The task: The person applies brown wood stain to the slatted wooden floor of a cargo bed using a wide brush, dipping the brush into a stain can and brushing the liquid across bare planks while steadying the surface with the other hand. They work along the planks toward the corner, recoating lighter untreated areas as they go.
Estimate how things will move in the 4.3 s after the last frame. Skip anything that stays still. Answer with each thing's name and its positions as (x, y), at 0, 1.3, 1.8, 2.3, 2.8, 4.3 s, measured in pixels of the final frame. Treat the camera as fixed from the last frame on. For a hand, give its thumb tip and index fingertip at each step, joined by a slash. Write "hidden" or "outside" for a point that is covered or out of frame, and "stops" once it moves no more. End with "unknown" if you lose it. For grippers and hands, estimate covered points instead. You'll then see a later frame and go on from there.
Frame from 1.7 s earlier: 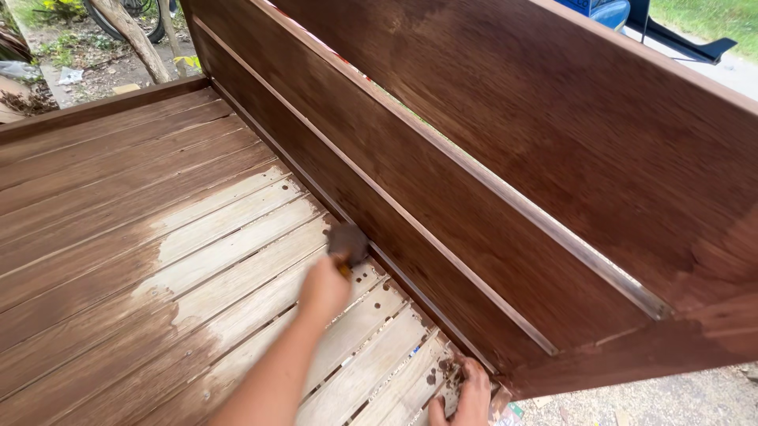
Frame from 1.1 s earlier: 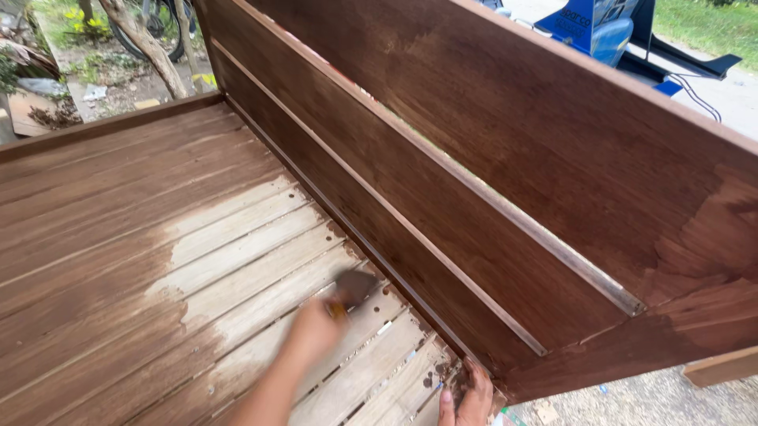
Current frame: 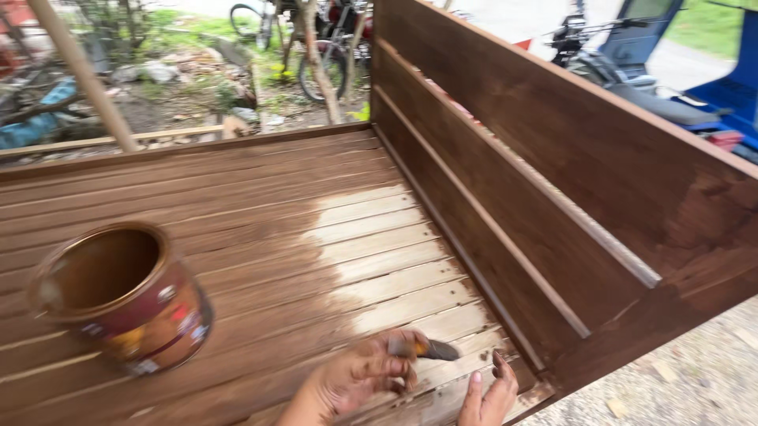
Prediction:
wide paintbrush with orange handle: (420, 349) hidden (202, 286) (164, 262) (126, 272) (287, 236)
left hand: (405, 362)/(416, 348) (206, 307)/(207, 298) (207, 305)/(211, 303) (162, 262)/(166, 254) (85, 271)/(108, 271) (294, 229)/(294, 225)
right hand: (477, 368)/(499, 350) (226, 261)/(269, 231) (232, 265)/(260, 238) (230, 273)/(242, 244) (231, 338)/(284, 279) (394, 305)/(414, 280)

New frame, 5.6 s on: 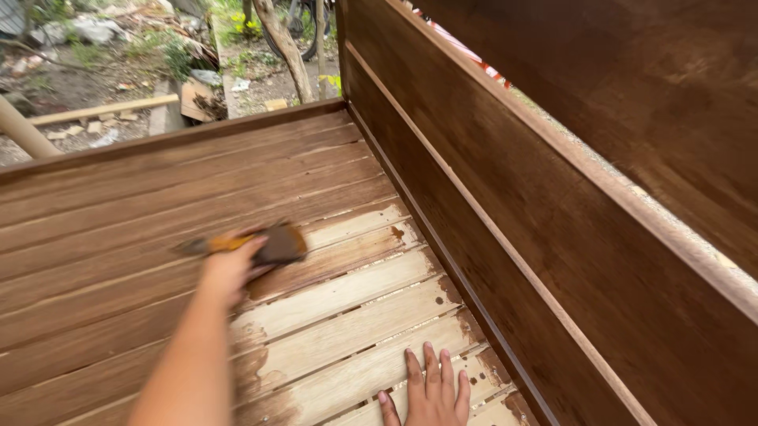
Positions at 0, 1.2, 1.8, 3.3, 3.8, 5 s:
wide paintbrush with orange handle: (249, 245) (341, 211) (306, 264) (201, 284) (374, 217) (188, 274)
left hand: (264, 237)/(262, 227) (353, 209)/(339, 189) (317, 269)/(316, 249) (211, 278)/(215, 271) (381, 220)/(381, 208) (200, 272)/(202, 262)

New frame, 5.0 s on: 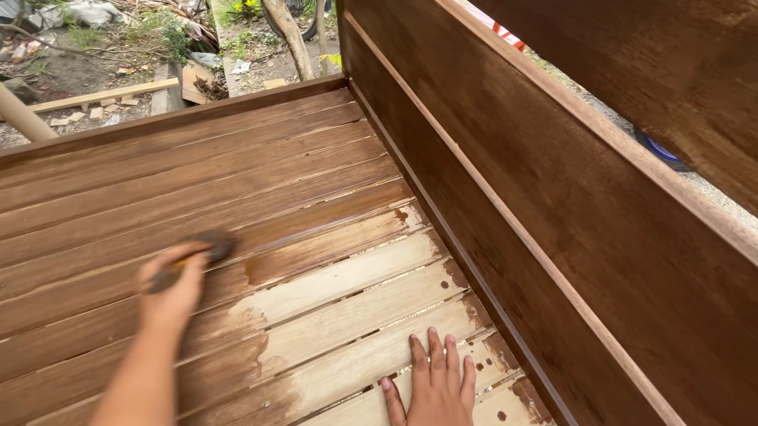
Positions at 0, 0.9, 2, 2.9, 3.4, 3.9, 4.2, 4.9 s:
wide paintbrush with orange handle: (189, 260) (342, 207) (361, 185) (247, 228) (332, 201) (361, 184) (368, 194) (287, 218)
left hand: (202, 258)/(204, 248) (353, 201)/(353, 193) (371, 178)/(359, 184) (262, 221)/(263, 208) (348, 196)/(341, 189) (377, 183)/(368, 177) (379, 192)/(371, 179) (300, 213)/(291, 210)
right hand: (388, 378)/(420, 335) (382, 388)/(418, 343) (385, 390)/(421, 345) (383, 389)/(418, 345) (377, 393)/(416, 348) (377, 396)/(416, 350) (380, 399)/(417, 352) (389, 388)/(420, 341)

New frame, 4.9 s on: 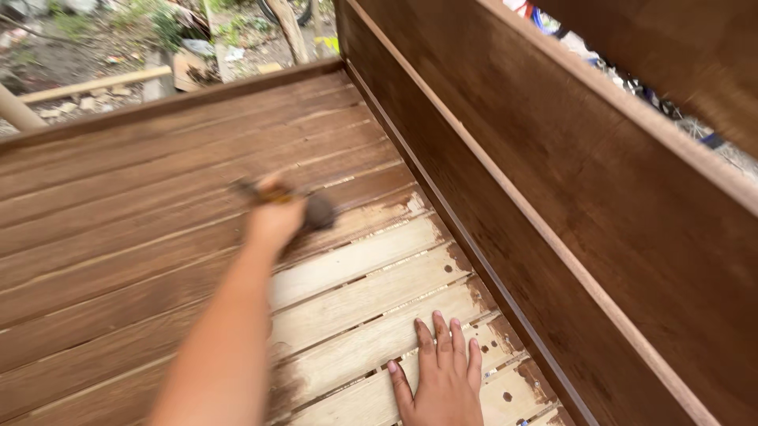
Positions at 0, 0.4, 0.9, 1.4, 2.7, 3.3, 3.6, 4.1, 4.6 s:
wide paintbrush with orange handle: (288, 201) (325, 200) (371, 199) hidden (40, 387) (144, 371) (122, 350) outside outside
left hand: (301, 196)/(291, 194) (183, 215)/(182, 204) (382, 187)/(372, 178) (216, 258)/(214, 241) outside/(63, 388) (118, 419)/(133, 396) (125, 400)/(131, 375) outside outside
right hand: (393, 363)/(423, 318) (391, 358)/(419, 314) (392, 363)/(423, 316) (391, 350)/(421, 307) outside/(113, 383) outside/(140, 369) outside/(152, 363) outside/(176, 369) outside/(250, 376)

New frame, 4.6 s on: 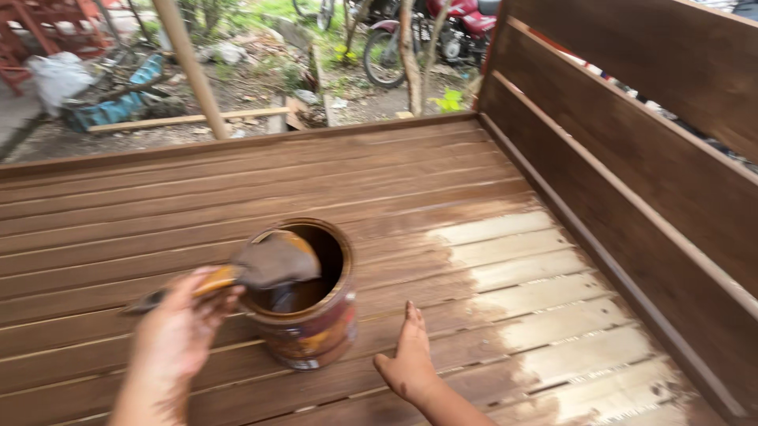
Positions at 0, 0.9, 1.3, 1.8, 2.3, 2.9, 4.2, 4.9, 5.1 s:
wide paintbrush with orange handle: (231, 276) (388, 250) (379, 253) (495, 227) (342, 252) (498, 223) (457, 259) (525, 237) (512, 229)
left hand: (197, 275)/(212, 273) (373, 245)/(371, 246) (388, 247)/(380, 244) (504, 223)/(491, 216) (360, 248)/(358, 239) (509, 222)/(505, 214) (463, 257)/(469, 254) (538, 241)/(534, 224) (525, 230)/(509, 216)
right hand: (378, 357)/(414, 301) (513, 316)/(529, 290) (513, 318)/(536, 290) (514, 323)/(537, 293) stops

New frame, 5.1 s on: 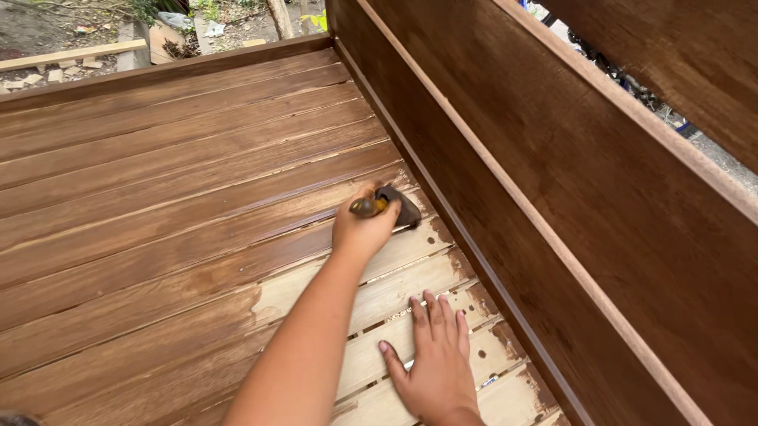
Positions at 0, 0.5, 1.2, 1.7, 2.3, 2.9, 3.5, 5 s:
wide paintbrush with orange handle: (384, 206) (175, 297) (303, 241) (329, 230) (204, 265) (360, 194) (165, 260) (280, 231)
left hand: (398, 207)/(381, 186) (210, 294)/(202, 255) (314, 258)/(318, 226) (350, 235)/(348, 207) (234, 269)/(228, 244) (377, 189)/(365, 179) (200, 256)/(184, 244) (304, 226)/(293, 214)

